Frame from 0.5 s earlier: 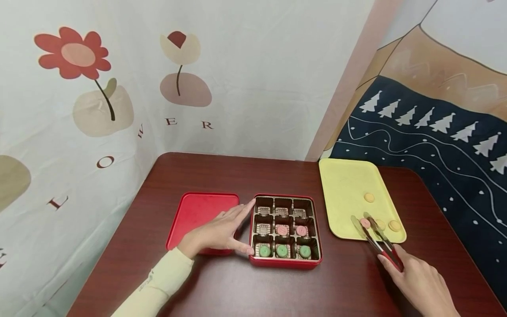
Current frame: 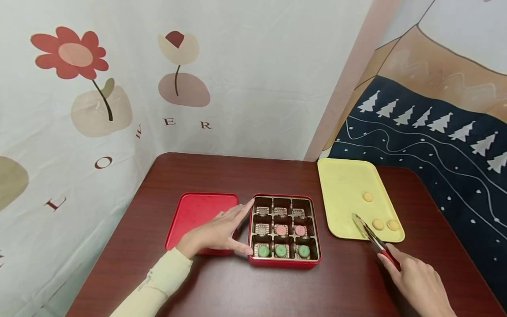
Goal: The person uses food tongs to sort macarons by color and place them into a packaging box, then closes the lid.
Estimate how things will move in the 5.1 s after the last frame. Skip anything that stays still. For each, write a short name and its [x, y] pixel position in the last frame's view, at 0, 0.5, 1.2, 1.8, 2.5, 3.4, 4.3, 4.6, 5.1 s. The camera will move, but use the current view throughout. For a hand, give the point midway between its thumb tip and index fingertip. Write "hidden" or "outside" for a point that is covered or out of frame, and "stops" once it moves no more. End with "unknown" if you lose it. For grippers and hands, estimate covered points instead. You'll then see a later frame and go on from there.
metal food tongs with red handles: [379, 243] [376, 236] [331, 225] [293, 231] [291, 233] [289, 232] [318, 230] [347, 226] [379, 235]
pink macaron: [362, 222] [339, 215] [307, 205] [267, 218] [265, 222] [261, 224] stops
right hand: [376, 254] [374, 243] [329, 232] [291, 235] [288, 238] [290, 238] [317, 236] [347, 234] [381, 245]

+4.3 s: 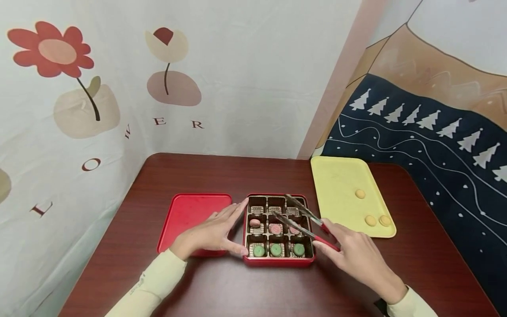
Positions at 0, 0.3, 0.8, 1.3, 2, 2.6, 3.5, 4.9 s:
metal food tongs with red handles: [312, 228] [341, 224] [372, 232] [388, 238] [387, 240] [385, 241] [350, 218] [281, 214]
yellow macaron: [371, 220] [371, 220] [371, 220] [371, 220] [371, 220] [369, 221] [331, 200] [258, 203]
right hand: [311, 234] [341, 232] [374, 242] [388, 246] [388, 248] [383, 249] [348, 226] [276, 218]

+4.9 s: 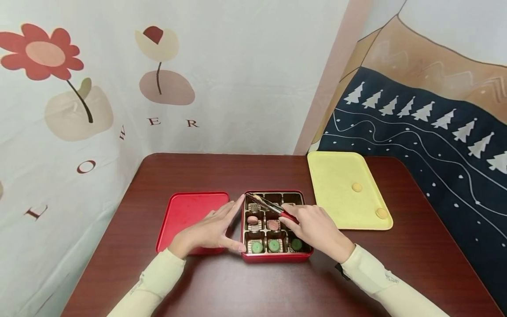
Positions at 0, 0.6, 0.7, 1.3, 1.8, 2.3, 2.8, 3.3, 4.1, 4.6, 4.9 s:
metal food tongs with red handles: [278, 210] [278, 210] [281, 209] [355, 197] [367, 200] [373, 202] [375, 204] [375, 204] [373, 207] stops
right hand: [274, 214] [278, 214] [281, 213] [353, 206] [366, 209] [371, 211] [373, 214] [371, 215] stops

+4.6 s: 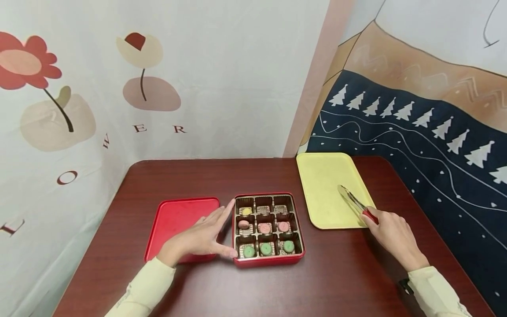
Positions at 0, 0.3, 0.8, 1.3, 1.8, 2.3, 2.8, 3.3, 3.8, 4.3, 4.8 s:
metal food tongs with red handles: [361, 207] [361, 207] [350, 206] [328, 207] [308, 208] [295, 212] [288, 215] [285, 216] stops
yellow macaron: [345, 191] [344, 191] [332, 190] [308, 191] [287, 193] [272, 196] [265, 202] [263, 203] [261, 204] [261, 206] [263, 211]
right hand: [358, 215] [356, 214] [346, 214] [325, 216] [303, 216] [291, 219] [286, 221] stops

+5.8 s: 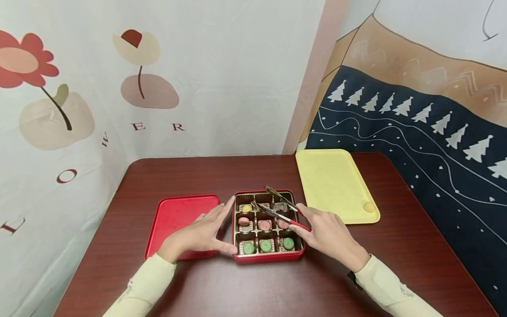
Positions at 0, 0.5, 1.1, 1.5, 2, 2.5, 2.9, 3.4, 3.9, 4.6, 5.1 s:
metal food tongs with red handles: [285, 210] [292, 207] [302, 206] [313, 204] [327, 206] [338, 209] [351, 211] [358, 216] [368, 217] [378, 223] [382, 224]
right hand: [287, 218] [293, 216] [302, 214] [313, 215] [327, 215] [338, 218] [351, 221] [357, 225] [369, 229] [378, 235] [382, 235]

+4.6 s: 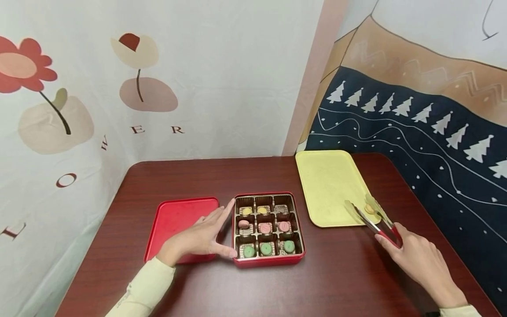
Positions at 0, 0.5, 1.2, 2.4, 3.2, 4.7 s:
metal food tongs with red handles: [379, 225] [383, 225] [382, 225] [382, 227] [378, 221] [320, 207]
yellow macaron: [370, 208] [370, 208] [368, 207] [369, 211] [361, 202] [299, 188]
right hand: [379, 236] [383, 236] [381, 239] [378, 234] [371, 229] [315, 215]

